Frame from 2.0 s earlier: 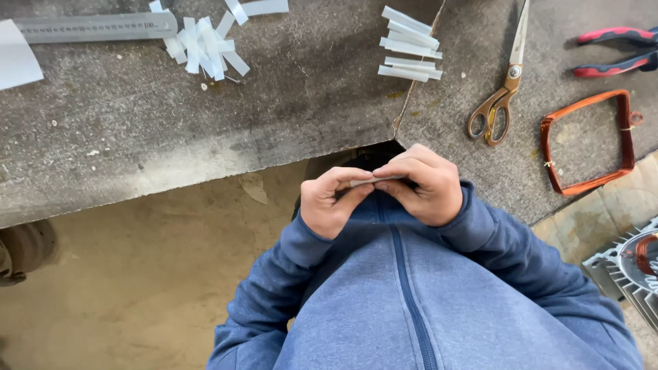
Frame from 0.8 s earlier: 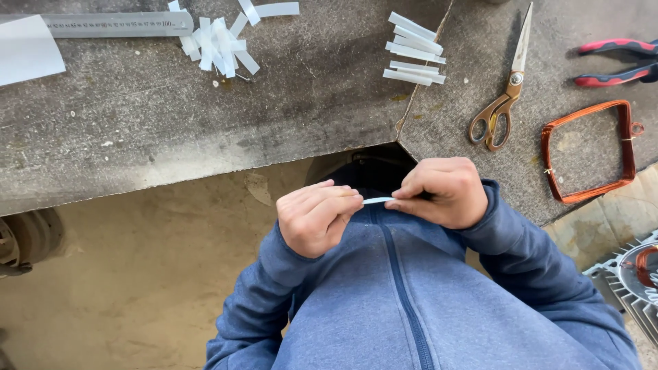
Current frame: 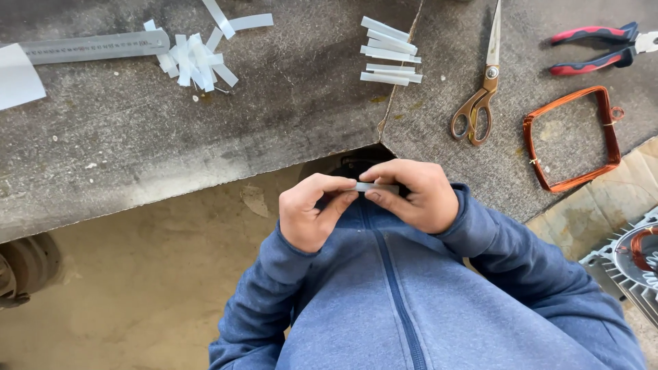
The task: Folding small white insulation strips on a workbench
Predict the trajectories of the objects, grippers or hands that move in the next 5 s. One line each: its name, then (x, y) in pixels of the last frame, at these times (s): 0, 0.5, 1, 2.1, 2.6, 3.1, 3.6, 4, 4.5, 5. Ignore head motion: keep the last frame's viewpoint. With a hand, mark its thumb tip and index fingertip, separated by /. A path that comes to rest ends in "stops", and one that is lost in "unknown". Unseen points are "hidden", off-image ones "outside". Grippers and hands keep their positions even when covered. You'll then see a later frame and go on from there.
small white insulation strip: (376, 187) (360, 188) (358, 186) (367, 191) (357, 192) (364, 154) (370, 119) (374, 93) (378, 73) (378, 73)
small white insulation strip: hidden hidden hidden hidden hidden hidden hidden hidden (278, 117) (317, 173)
left hand: (354, 191)/(353, 183) (355, 190)/(355, 182) (356, 183)/(356, 179) (346, 193)/(345, 192) (350, 189)/(347, 190) (348, 231)/(350, 213) (316, 216)/(318, 204) (291, 115)/(283, 103) (309, 171)/(300, 142) (309, 176)/(303, 171)
right hand: (369, 191)/(366, 178) (364, 187)/(362, 179) (360, 180)/(360, 180) (364, 201)/(398, 189) (369, 187)/(368, 186) (360, 214)/(358, 209) (331, 215)/(329, 201) (382, 91)/(385, 87) (352, 121)/(351, 114) (328, 174)/(323, 170)

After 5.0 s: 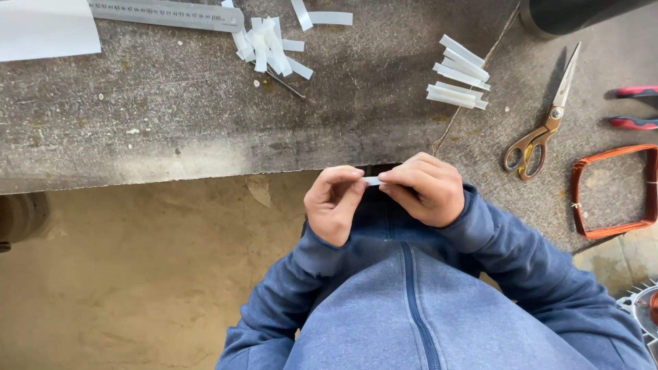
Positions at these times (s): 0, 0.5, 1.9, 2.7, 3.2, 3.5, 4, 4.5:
small white insulation strip: (372, 181) (382, 187) (385, 214) (347, 234) (401, 200) (406, 204) (392, 201) (390, 198)
left hand: (361, 181)/(357, 175) (377, 193)/(377, 182) (382, 215)/(383, 212) (334, 250)/(310, 257) (378, 220)/(379, 194) (389, 211)/(390, 196) (385, 201)/(386, 194) (384, 202)/(382, 193)
right hand: (384, 184)/(382, 179) (378, 192)/(382, 183) (391, 220)/(384, 206) (429, 221)/(439, 213) (404, 206)/(399, 206) (404, 208)/(402, 194) (393, 203)/(393, 196) (391, 195)/(394, 192)

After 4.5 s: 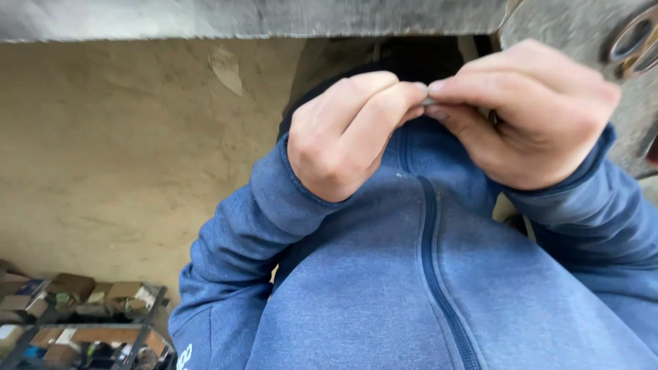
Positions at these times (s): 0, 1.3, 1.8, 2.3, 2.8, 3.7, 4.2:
small white insulation strip: (428, 101) (456, 103) (442, 111) (440, 119) (441, 97) outside outside
left hand: (418, 109)/(418, 91) (439, 114)/(442, 96) (440, 115)/(426, 100) (439, 119)/(426, 105) (420, 111)/(420, 87) outside outside
right hand: (428, 94)/(435, 89) (445, 105)/(449, 87) (440, 113)/(444, 96) (438, 120)/(445, 110) (442, 112)/(469, 84) outside outside

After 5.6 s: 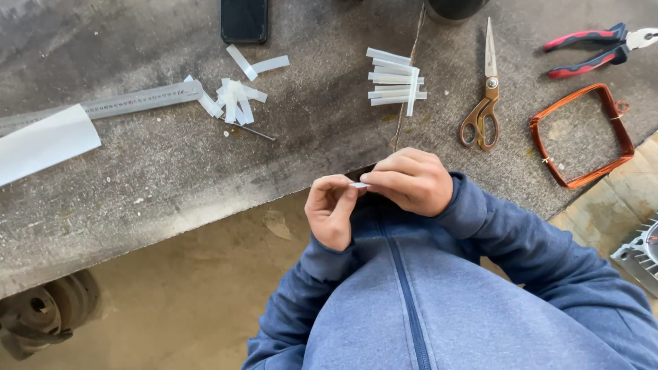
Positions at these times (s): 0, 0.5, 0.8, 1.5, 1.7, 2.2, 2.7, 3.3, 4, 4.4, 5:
small white insulation strip: (360, 185) (365, 199) (364, 200) (360, 218) (366, 233) (384, 277) (380, 276) (368, 292) (392, 241) (373, 244) (373, 245)
left hand: (354, 188)/(346, 184) (363, 202)/(358, 196) (364, 203)/(360, 192) (360, 224)/(354, 216) (364, 262)/(369, 257) (363, 279)/(381, 276) (366, 280)/(368, 278) (356, 290)/(344, 310) (379, 249)/(378, 244) (378, 250)/(367, 216) (370, 249)/(368, 240)
right hand: (368, 185)/(366, 182) (369, 199)/(369, 196) (364, 202)/(363, 196) (364, 216)/(362, 211) (384, 255)/(375, 250) (403, 277)/(394, 276) (394, 274)/(391, 270) (377, 289)/(375, 283) (394, 248)/(388, 238) (379, 241)/(376, 247) (378, 248)/(376, 240)

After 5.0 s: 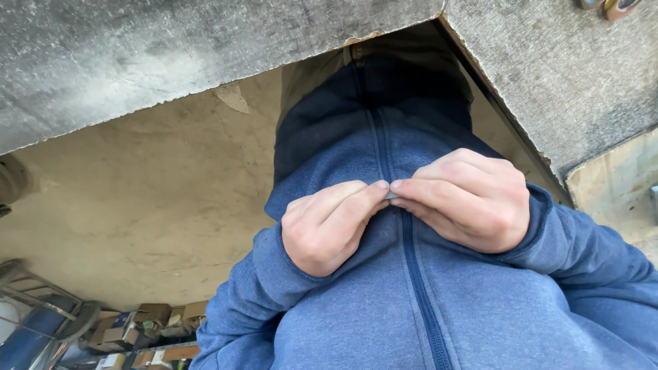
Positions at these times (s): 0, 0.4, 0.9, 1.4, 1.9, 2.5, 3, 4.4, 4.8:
small white insulation strip: (391, 194) (391, 196) (400, 202) (413, 205) (409, 191) (413, 187) (416, 136) hidden hidden
small white insulation strip: hidden hidden hidden hidden hidden hidden hidden (387, 130) (389, 147)
left hand: (384, 199)/(382, 186) (378, 196)/(383, 193) (380, 197)/(387, 201) (384, 204)/(382, 208) (394, 206)/(399, 190) (387, 195)/(400, 182) (392, 145)/(397, 131) (362, 137)/(367, 106) (384, 149)/(385, 130)
right hand: (398, 199)/(396, 186) (396, 199)/(399, 193) (410, 202)/(413, 197) (430, 208)/(448, 203) (435, 205)/(419, 189) (432, 186)/(440, 181) (445, 137)/(445, 132) (394, 138)/(394, 128) (386, 153)/(388, 141)

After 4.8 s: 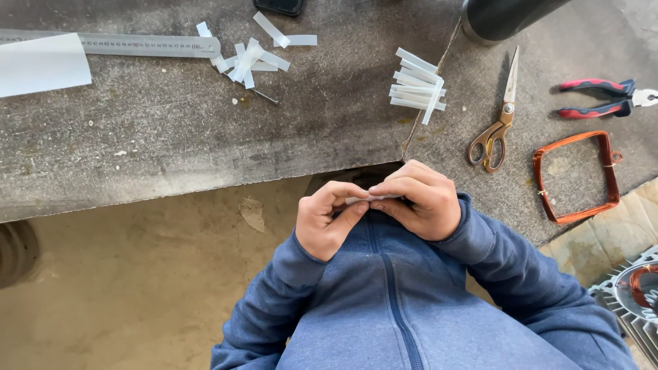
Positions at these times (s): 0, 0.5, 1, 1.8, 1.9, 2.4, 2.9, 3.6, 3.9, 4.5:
small white insulation strip: (372, 198) (374, 205) (379, 227) (382, 216) (380, 223) (364, 259) (385, 210) (381, 209) (374, 208) (375, 203)
left hand: (370, 204)/(371, 191) (370, 202)/(375, 201) (368, 225)/(371, 222) (362, 219)/(364, 219) (373, 227)/(374, 225) (334, 264)/(333, 272) (377, 219)/(375, 219) (363, 213)/(362, 204) (366, 210)/(368, 201) (370, 202)/(372, 197)
right hand: (370, 200)/(371, 191) (377, 200)/(379, 202) (386, 221)/(392, 227) (379, 243)/(391, 217) (373, 226)/(377, 224) (380, 251)/(386, 253) (386, 213)/(381, 205) (378, 215)/(376, 198) (380, 207)/(378, 199) (376, 199)/(375, 196)

